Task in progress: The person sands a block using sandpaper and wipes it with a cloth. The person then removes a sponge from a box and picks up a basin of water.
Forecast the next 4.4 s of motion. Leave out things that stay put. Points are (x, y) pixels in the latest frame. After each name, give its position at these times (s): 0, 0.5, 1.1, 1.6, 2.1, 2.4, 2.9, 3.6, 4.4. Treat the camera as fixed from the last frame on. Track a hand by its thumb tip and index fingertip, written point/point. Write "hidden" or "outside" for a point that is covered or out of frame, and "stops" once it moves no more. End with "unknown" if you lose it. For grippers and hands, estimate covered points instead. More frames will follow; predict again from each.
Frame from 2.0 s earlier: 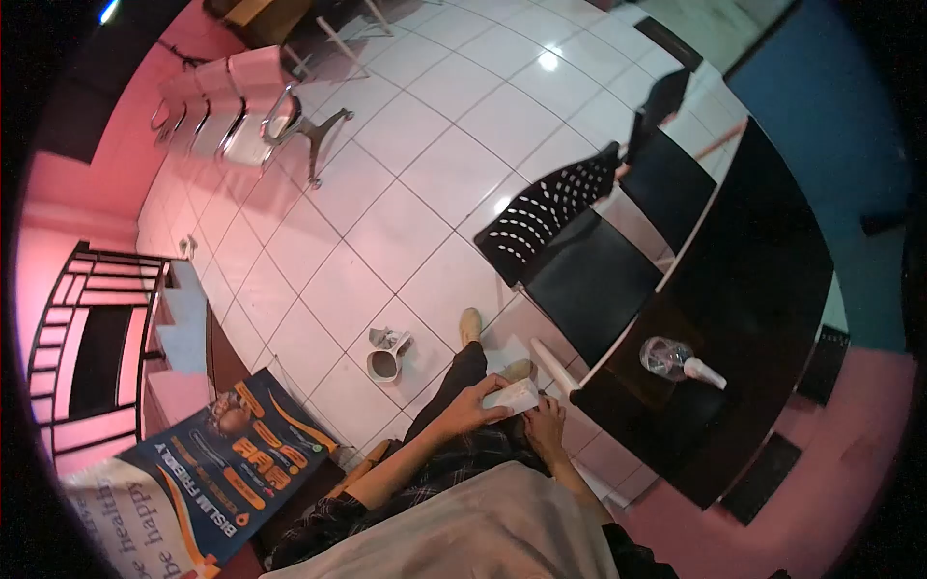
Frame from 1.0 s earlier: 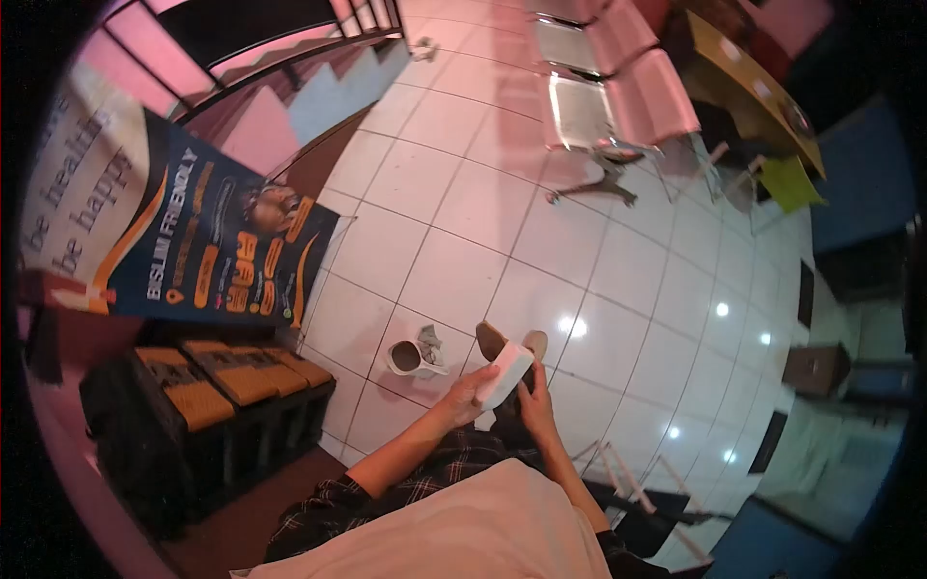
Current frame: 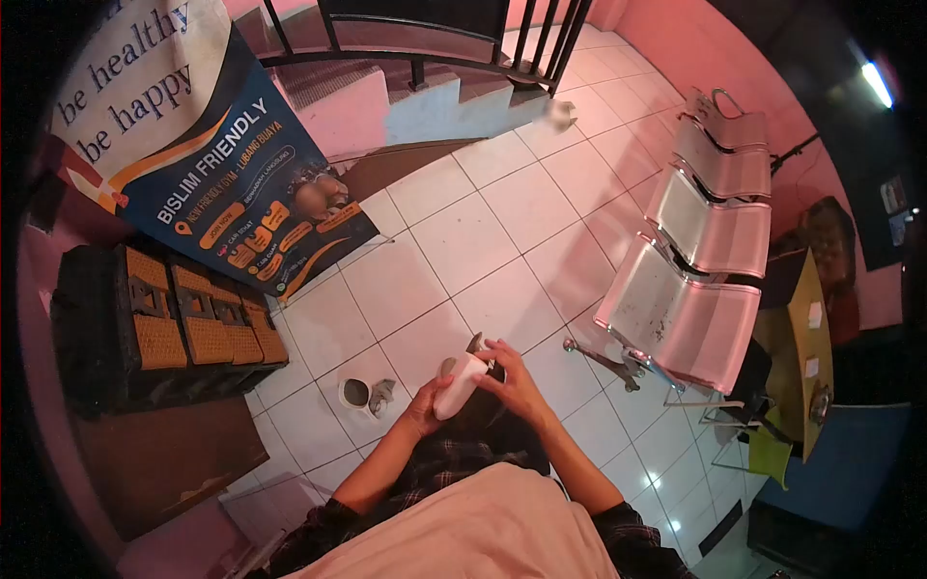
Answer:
white rectangular box: (459, 385) (484, 298) (424, 273) (372, 300) (369, 356) (392, 389) (401, 456) (405, 453) (419, 464)
brown boot with yellow laces: (482, 388) (487, 324) (410, 379) (407, 385) (386, 369) (390, 399) (397, 439) (396, 443) (406, 454)
white plastic water dipper: (355, 392) (355, 392) (355, 392) (355, 392) (355, 392) (355, 392) (355, 392) (355, 391) (376, 473)
left hand: (448, 375)/(463, 373) (451, 305)/(478, 305) (388, 385)/(393, 382) (392, 378)/(393, 384) (381, 340)/(375, 355) (391, 376)/(393, 384) (394, 453)/(401, 445) (400, 453)/(404, 445) (413, 465)/(415, 454)
right hand: (473, 382)/(478, 356) (497, 286)/(498, 260) (423, 266)/(419, 247) (375, 298)/(362, 286) (368, 355)/(350, 360) (372, 392)/(345, 405) (368, 414)/(368, 411) (368, 408)/(372, 407) (396, 466)/(396, 460)

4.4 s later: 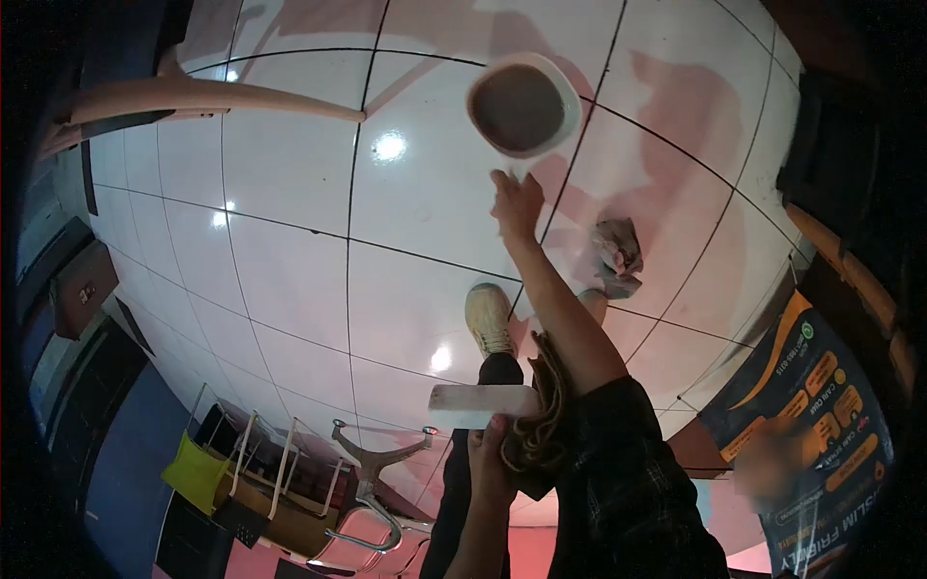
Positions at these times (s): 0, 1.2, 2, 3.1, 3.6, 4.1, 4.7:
white rectangular box: (482, 405) (452, 405) (457, 407) (441, 401) (421, 331) (483, 223) (457, 180)
brown boot with yellow laces: (536, 431) (517, 419) (525, 420) (507, 416) (490, 360) (473, 270) (470, 245)
white plastic water dipper: (520, 106) (424, 56) stops
stained pinkish-white rag: hidden (624, 240) (562, 131) (480, 93) stops
grey-green sandpaper sheet: (616, 282) (616, 282) hidden (617, 278) (554, 151) (554, 78) (476, 115)
grey-green sandpaper sheet: (616, 248) (623, 253) (550, 161) (514, 99) stops
left hand: (497, 423)/(509, 407) (453, 416)/(489, 401) (457, 419)/(495, 407) (443, 414)/(480, 405) (438, 345)/(445, 330) (498, 244)/(492, 231) (471, 199)/(441, 196)
right hand: (493, 173)/(504, 183) (583, 233)/(600, 213) (553, 144)/(567, 133) (617, 279)/(627, 264) (568, 145)/(564, 146) (579, 80)/(565, 71) (513, 88)/(512, 65)

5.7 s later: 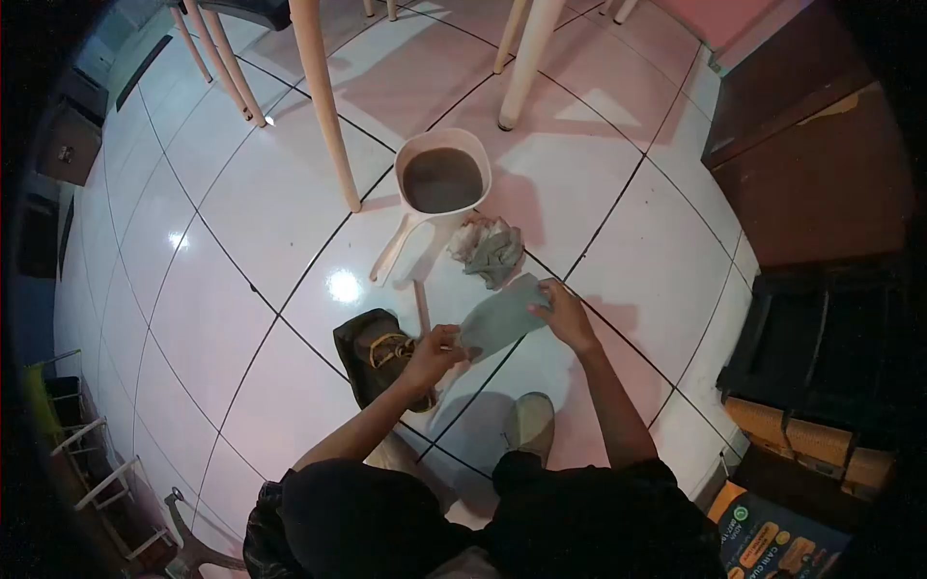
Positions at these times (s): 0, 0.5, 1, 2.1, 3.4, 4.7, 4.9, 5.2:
grey-green sandpaper sheet: (501, 317) (504, 314) (508, 314) (504, 314) (470, 333) (515, 189) stops
left hand: (469, 348)/(461, 333) (464, 324)/(455, 324) (460, 343)/(457, 334) (472, 357)/(479, 332) (458, 340)/(449, 328) (473, 339)/(466, 322) (436, 299)/(429, 282) (399, 262)/(377, 242)
right hand: (533, 302)/(542, 287) (541, 285)/(544, 281) (542, 285)/(546, 277) (538, 303)/(538, 288) (478, 366)/(476, 350) (515, 184)/(517, 177) (512, 198)/(524, 186) (480, 234)/(481, 217)

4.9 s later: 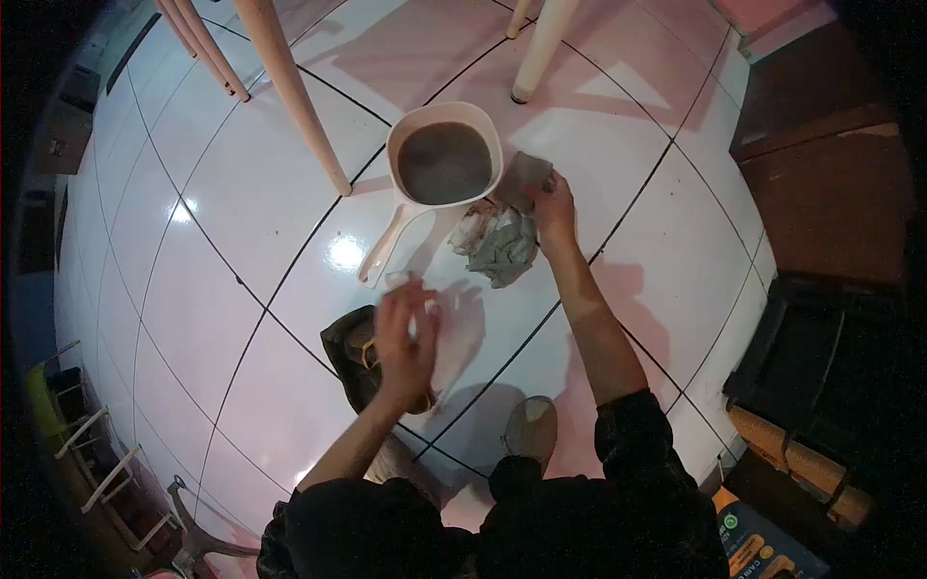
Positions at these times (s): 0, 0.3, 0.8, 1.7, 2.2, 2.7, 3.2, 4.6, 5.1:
stained pinkish-white rag: (469, 226) (471, 227) (526, 194) (519, 182) stops
grey-green sandpaper sheet: (504, 249) (504, 249) (504, 249) (504, 249) (497, 255) (517, 296) (496, 320) (500, 273) (491, 282)
left hand: (433, 310)/(426, 291) (391, 264)/(366, 239) unknown
right hand: (525, 184)/(539, 169) (486, 226)/(489, 206) (538, 194)/(541, 184) (524, 200)/(539, 167) (514, 230)/(528, 209) (541, 290)/(545, 266) (521, 320)/(527, 304) (496, 268)/(528, 242) (491, 285)/(514, 257)

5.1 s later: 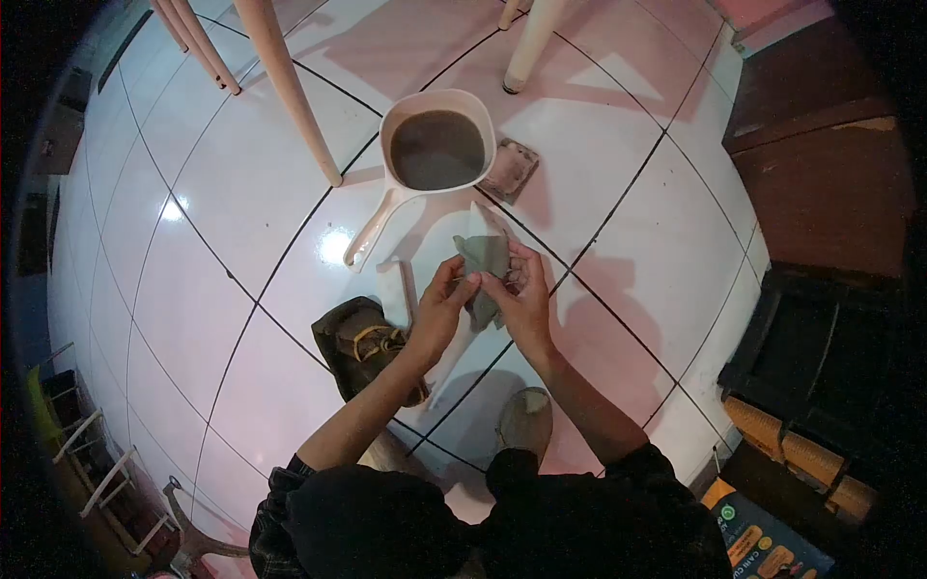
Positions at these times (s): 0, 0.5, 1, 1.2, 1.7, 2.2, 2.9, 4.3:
grey-green sandpaper sheet: (484, 269) (468, 284) (466, 288) (474, 286) (469, 287) (477, 283) (481, 281) (481, 297)
small white block: (485, 227) (472, 238) (459, 240) (447, 235) (438, 241) (470, 231) (488, 235) (511, 264)
left hand: (474, 275)/(470, 258) (472, 282)/(472, 264) (466, 281)/(455, 268) (453, 273)/(458, 265) (467, 282)/(459, 259) (461, 278)/(460, 272) (457, 272)/(480, 273) (478, 293)/(479, 272)
right hand: (484, 274)/(506, 246) (483, 287)/(493, 273) (486, 309)/(502, 299) (509, 290)/(528, 273) (500, 285)/(510, 269) (493, 294)/(496, 258) (495, 304)/(489, 278) (502, 277)/(517, 242)

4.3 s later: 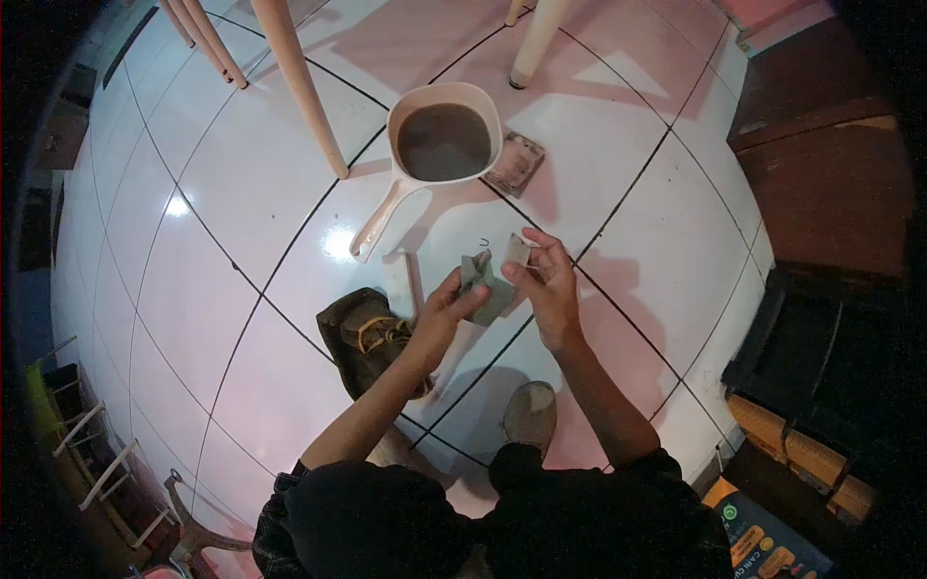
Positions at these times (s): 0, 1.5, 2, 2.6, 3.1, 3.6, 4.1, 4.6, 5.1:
grey-green sandpaper sheet: (487, 288) (463, 286) (498, 273) (493, 304) (488, 306) (490, 305) (496, 288) (509, 287) (501, 281)
small white block: (517, 253) (592, 267) (592, 267) (575, 277) (526, 296) (538, 298) (538, 298) hidden hidden
left hand: (483, 283)/(485, 263) (444, 285)/(437, 282) (420, 278)/(416, 266) (460, 354)/(471, 337) (451, 355)/(465, 339) (452, 353)/(462, 338) (457, 325)/(458, 318) (471, 276)/(479, 253) (481, 305)/(491, 284)
right hand: (507, 267)/(523, 234) (498, 280)/(490, 270) (560, 316)/(552, 296) (597, 282)/(586, 256) (536, 315)/(541, 284) (531, 328)/(541, 300) (536, 341)/(536, 327) (550, 297)/(556, 279) (533, 318)/(535, 287)

